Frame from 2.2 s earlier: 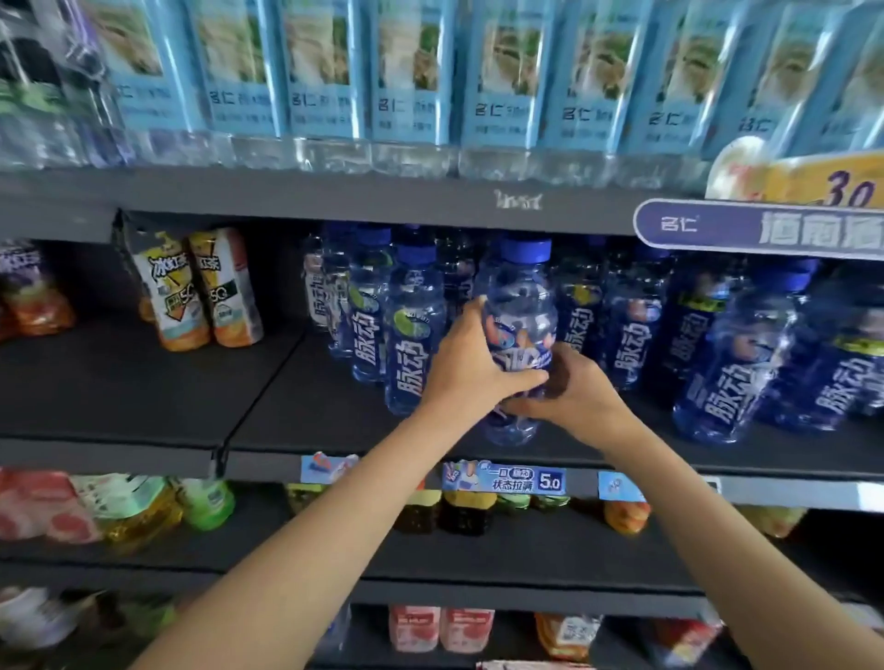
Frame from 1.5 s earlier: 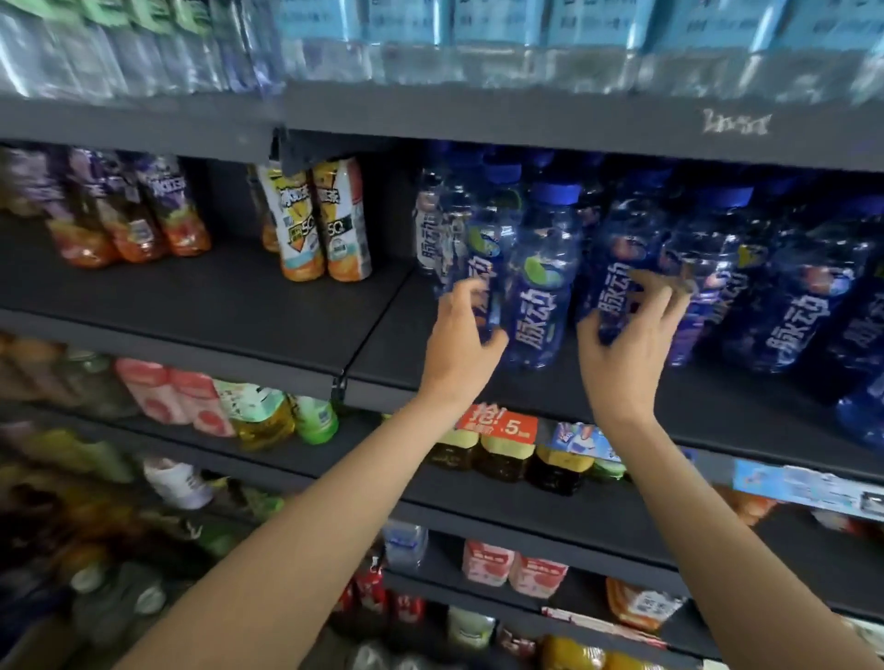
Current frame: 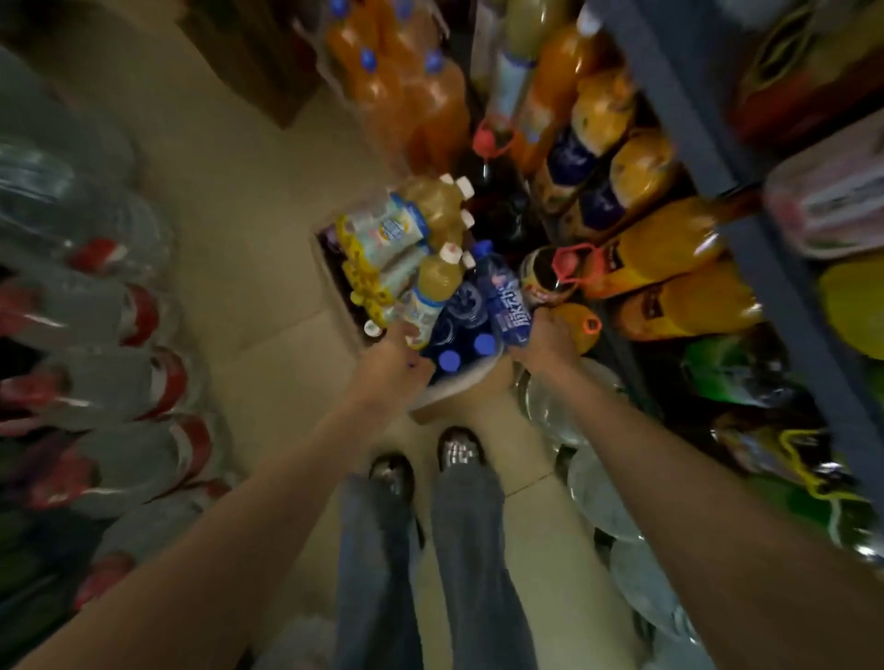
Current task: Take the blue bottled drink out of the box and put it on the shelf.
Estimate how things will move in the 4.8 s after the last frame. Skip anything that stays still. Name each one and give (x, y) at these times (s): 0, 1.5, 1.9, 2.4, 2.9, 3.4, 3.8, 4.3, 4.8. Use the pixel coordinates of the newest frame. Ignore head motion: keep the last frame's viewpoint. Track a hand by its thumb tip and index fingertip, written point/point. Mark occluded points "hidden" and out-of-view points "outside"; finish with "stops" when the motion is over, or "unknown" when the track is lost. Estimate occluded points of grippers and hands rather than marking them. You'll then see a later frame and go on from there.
blue drink bottle: (503, 294) (395, 325) (421, 308) (427, 329) (445, 326) hidden hidden hidden hidden
blue drink bottle: (466, 304) (449, 313) (473, 303) (521, 292) (582, 271) hidden hidden hidden hidden
left hand: (421, 359)/(415, 334) (416, 346)/(402, 313) (445, 329)/(423, 298) (452, 350)/(441, 322) (482, 345)/(471, 314) unknown
right hand: (501, 351)/(530, 320) (452, 325)/(470, 278) (470, 328)/(495, 288) (512, 289)/(553, 260) (583, 243)/(620, 231) unknown

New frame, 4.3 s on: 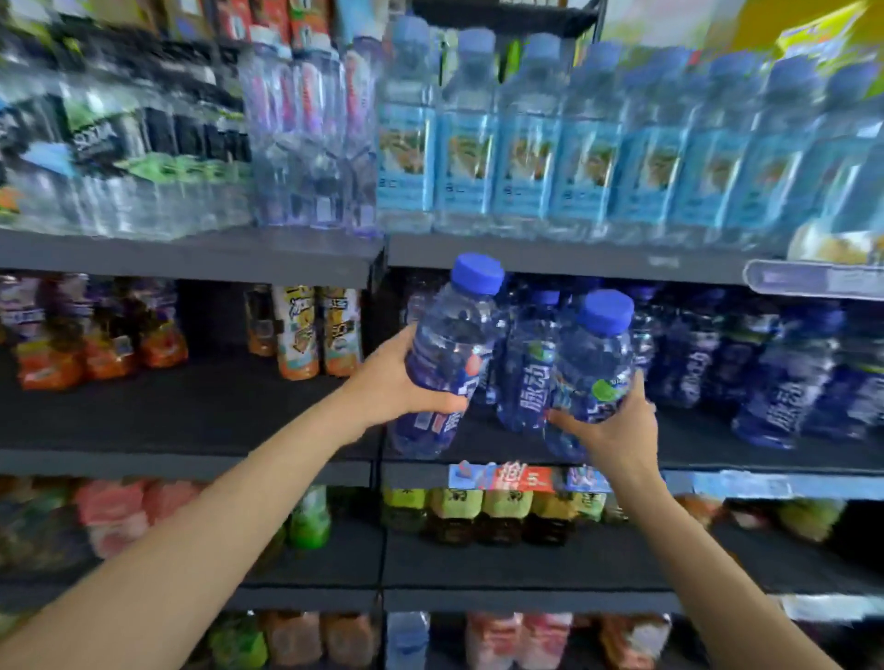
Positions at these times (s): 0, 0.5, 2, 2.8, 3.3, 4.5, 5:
blue drink bottle: (591, 376) (583, 358) hidden hidden hidden hidden hidden
left hand: (458, 407)/(453, 348) (477, 395)/(444, 361) outside outside outside outside outside
right hand: (543, 411)/(599, 368) (554, 383)/(596, 363) outside outside outside outside outside

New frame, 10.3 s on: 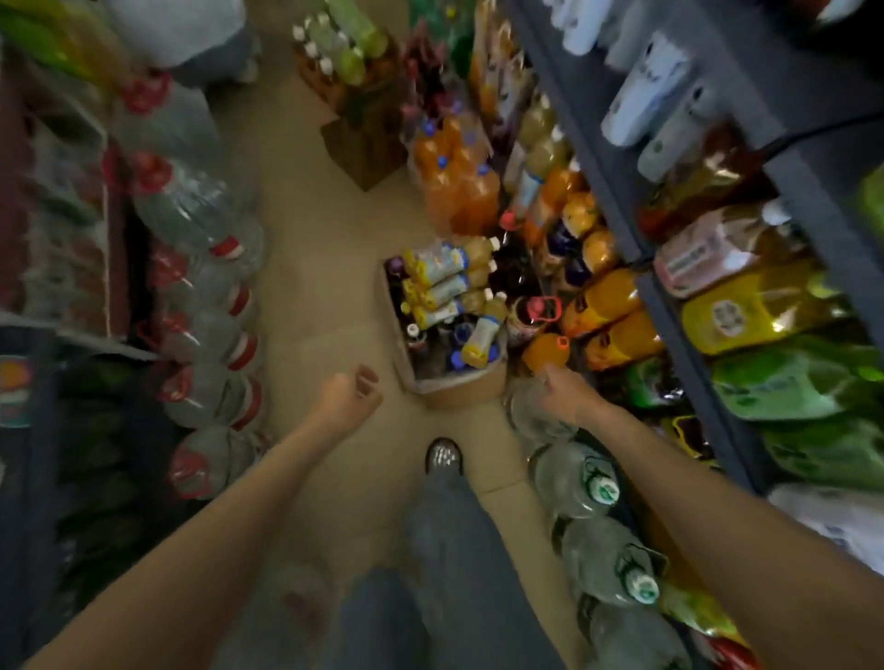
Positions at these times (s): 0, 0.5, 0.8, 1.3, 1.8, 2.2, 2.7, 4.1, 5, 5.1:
blue drink bottle: (457, 361) (457, 361) (456, 369) (426, 360) (418, 349) (418, 340) (423, 337) (431, 316) hidden hidden
blue drink bottle: (463, 334) (463, 334) (463, 334) (456, 336) (445, 351) (449, 335) (453, 330) (483, 288) hidden hidden
yellow drink bottle with white cap: (483, 332) (478, 320) (480, 317) (465, 302) stops
left hand: (374, 396)/(374, 386) (443, 355)/(444, 340) (464, 371)/(463, 349) (430, 370)/(425, 353) (427, 356)/(421, 342) (427, 347)/(420, 334) (432, 340)/(423, 327) (442, 309)/(435, 296) unknown
right hand: (530, 399)/(538, 380) (475, 352)/(473, 324) (465, 368)/(467, 354) (457, 336)/(465, 319) (445, 365)/(442, 331) (449, 352)/(453, 321) (453, 345)/(462, 317) (484, 286)/(503, 263) unknown

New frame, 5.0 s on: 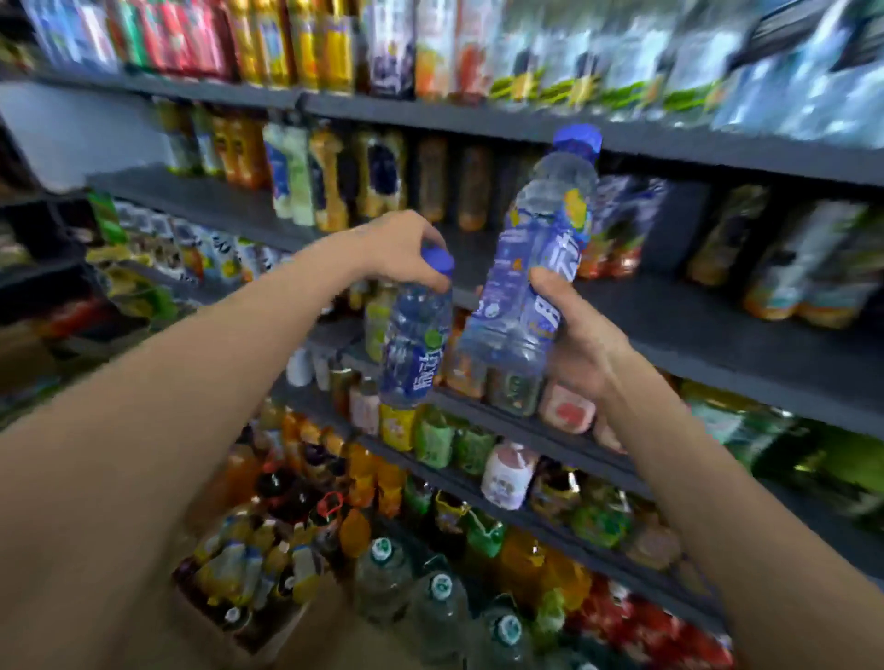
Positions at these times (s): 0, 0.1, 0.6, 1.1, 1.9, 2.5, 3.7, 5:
blue drink bottle: (416, 332) (517, 321) outside outside outside outside hidden hidden
blue drink bottle: (533, 256) (724, 271) outside outside outside outside hidden hidden
yellow drink bottle with white cap: (259, 530) (259, 530) (259, 530) (259, 530) (259, 530) (259, 530) (259, 530) (299, 553)
left hand: (451, 287)/(446, 259) (563, 275)/(549, 249) outside outside outside outside outside (300, 590)/(281, 583)
right hand: (545, 285)/(498, 284) (681, 335)/(650, 299) outside outside outside outside (538, 629)/(525, 613) (319, 580)/(309, 572)

